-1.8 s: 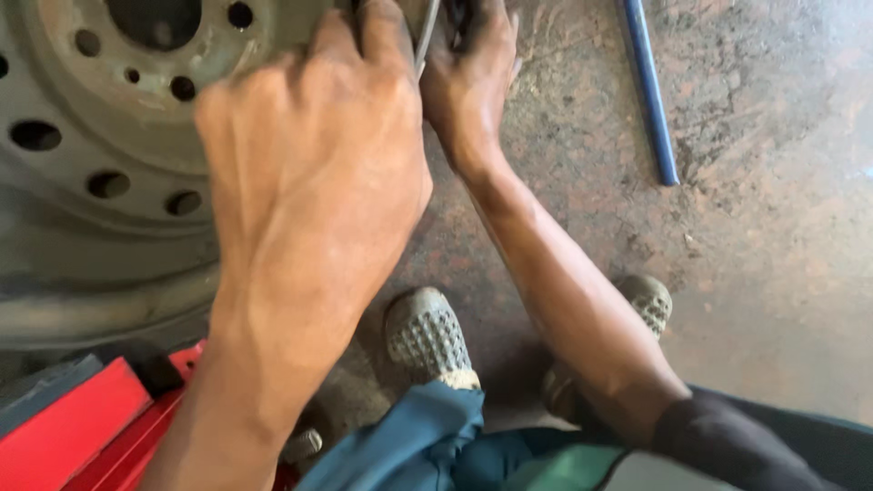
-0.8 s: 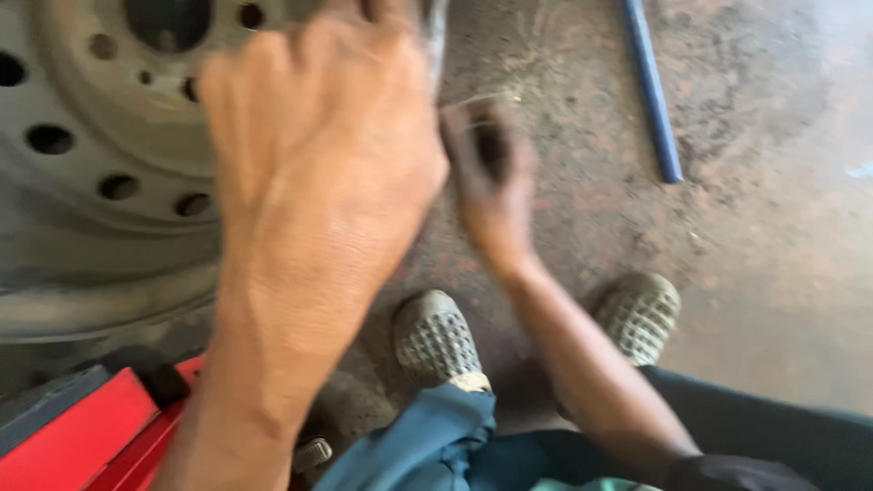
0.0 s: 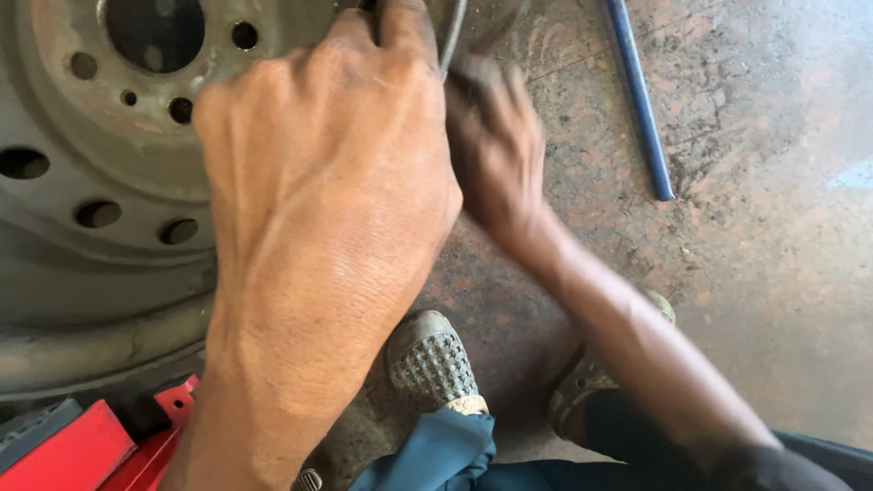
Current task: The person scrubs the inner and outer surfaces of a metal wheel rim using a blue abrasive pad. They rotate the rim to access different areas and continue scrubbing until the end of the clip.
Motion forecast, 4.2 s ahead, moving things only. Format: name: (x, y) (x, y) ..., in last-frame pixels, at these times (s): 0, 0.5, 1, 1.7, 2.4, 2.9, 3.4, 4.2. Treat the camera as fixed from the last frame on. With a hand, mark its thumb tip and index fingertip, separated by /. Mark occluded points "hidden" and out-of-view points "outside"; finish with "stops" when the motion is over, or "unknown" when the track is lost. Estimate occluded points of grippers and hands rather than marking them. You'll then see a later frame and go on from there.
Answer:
steel wheel rim: (143, 123) (123, 124) (263, 18) (233, 57) (203, 97) stops
blue-backed sandpaper piece: (494, 38) (459, 63) hidden hidden hidden (507, 89) (501, 97) (509, 135)
left hand: (401, 82)/(383, 7) (391, 80)/outside (389, 120)/(347, 69) unknown
right hand: (439, 112)/(433, 82) (442, 122)/(438, 67) (443, 167)/(447, 71) (389, 217)/(395, 215) (439, 206)/(430, 186) (515, 146)/(528, 80) (508, 171)/(520, 78) (547, 143)/(521, 112)

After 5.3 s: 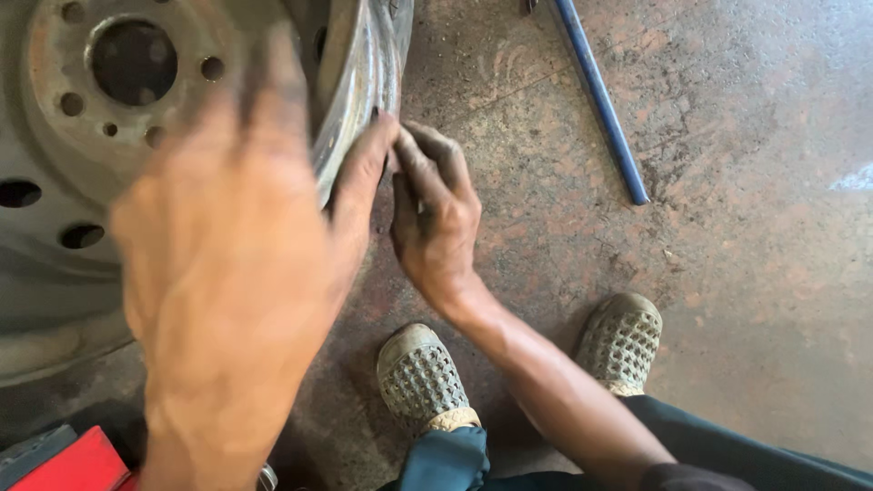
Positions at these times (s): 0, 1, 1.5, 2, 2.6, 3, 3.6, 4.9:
steel wheel rim: (136, 116) (145, 119) (131, 116) (117, 113) (88, 139) (81, 151) (90, 139) (95, 144)
blue-backed sandpaper piece: hidden hidden hidden hidden (424, 136) (421, 58) (420, 65) (478, 92)
left hand: (368, 138)/(287, 72) (318, 148)/(287, 89) (315, 145)/(285, 87) (318, 136)/(287, 79) (313, 114)/(289, 69) (307, 139)/(294, 88) (283, 173)/(278, 162) (306, 122)/(290, 72)
right hand: (400, 164)/(394, 127) (413, 104)/(389, 67) (413, 142)/(387, 106) (436, 78)/(420, 40) (407, 121)/(413, 112) (382, 72)/(399, 54) (386, 69)/(418, 50) (458, 66)/(454, 64)

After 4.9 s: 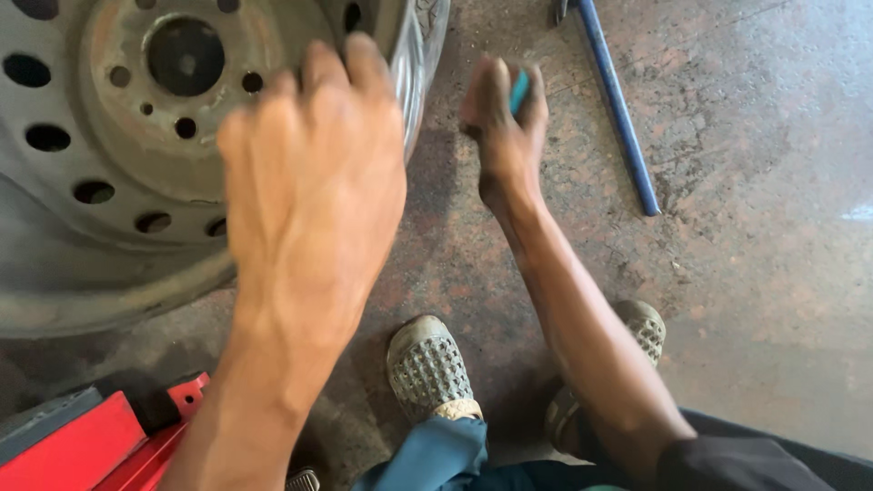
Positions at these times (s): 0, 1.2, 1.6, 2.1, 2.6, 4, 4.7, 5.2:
steel wheel rim: (177, 109) (192, 109) (191, 124) (197, 116) (212, 116) (219, 121) (199, 122) (221, 119)
blue-backed sandpaper piece: (502, 93) hidden hidden hidden hidden hidden (473, 103) (473, 124)
left hand: (352, 100)/(343, 56) (354, 128)/(345, 113) (343, 139)/(346, 97) (343, 124)/(335, 97) (353, 136)/(339, 97) (360, 188)/(333, 143) (388, 162)/(378, 117) (387, 169)/(378, 128)
right hand: (485, 67)/(481, 67) (422, 114)/(406, 89) (423, 98)/(413, 69) (416, 158)/(419, 123) (426, 108)/(420, 79) (426, 86)/(416, 57) (439, 71)/(444, 62) outside

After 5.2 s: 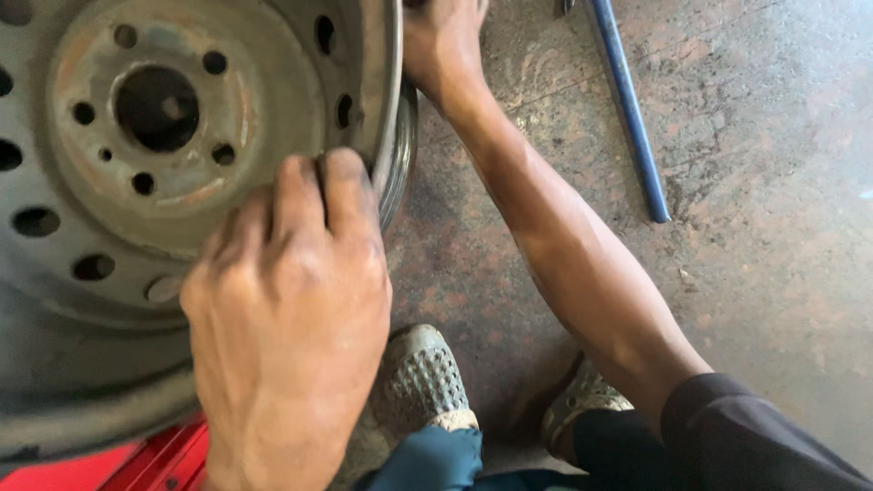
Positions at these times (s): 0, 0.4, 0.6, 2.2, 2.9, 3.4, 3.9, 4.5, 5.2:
steel wheel rim: (157, 170) (137, 165) (147, 168) (199, 44) (300, 33) (359, 119) (444, 62) (709, 4) (648, 31)
blue-backed sandpaper piece: (439, 147) (439, 165) (419, 77) (482, 38) (462, 31) (629, 73) (634, 137) outside outside
left hand: (337, 204)/(325, 163) (335, 193)/(322, 147) (336, 201)/(323, 151) outside outside/(602, 23) (675, 16)/(555, 96) outside/(602, 78) outside (495, 15)/(518, 114)
right hand: (394, 14)/outside (403, 153)/(408, 155) (381, 95)/(412, 77) outside/(450, 34) outside/(438, 7) (631, 32)/(610, 58) (635, 114)/(615, 127) outside outside

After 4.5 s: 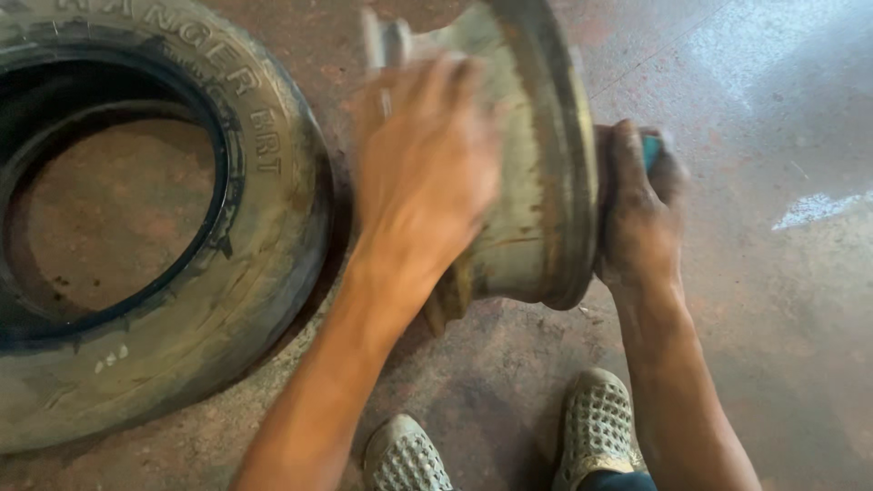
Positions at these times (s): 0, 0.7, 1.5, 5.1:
steel wheel rim: (505, 157) (481, 175) (441, 190) (444, 194)
blue-backed sandpaper piece: (638, 150) (643, 162) (516, 195) hidden
left hand: (498, 101)/(459, 80) (397, 187)/(430, 231) (349, 97)/(353, 159) (340, 122)/(333, 125)
right hand: (624, 132)/(606, 149) (608, 132)/(608, 155) (509, 193)/(520, 167) unknown

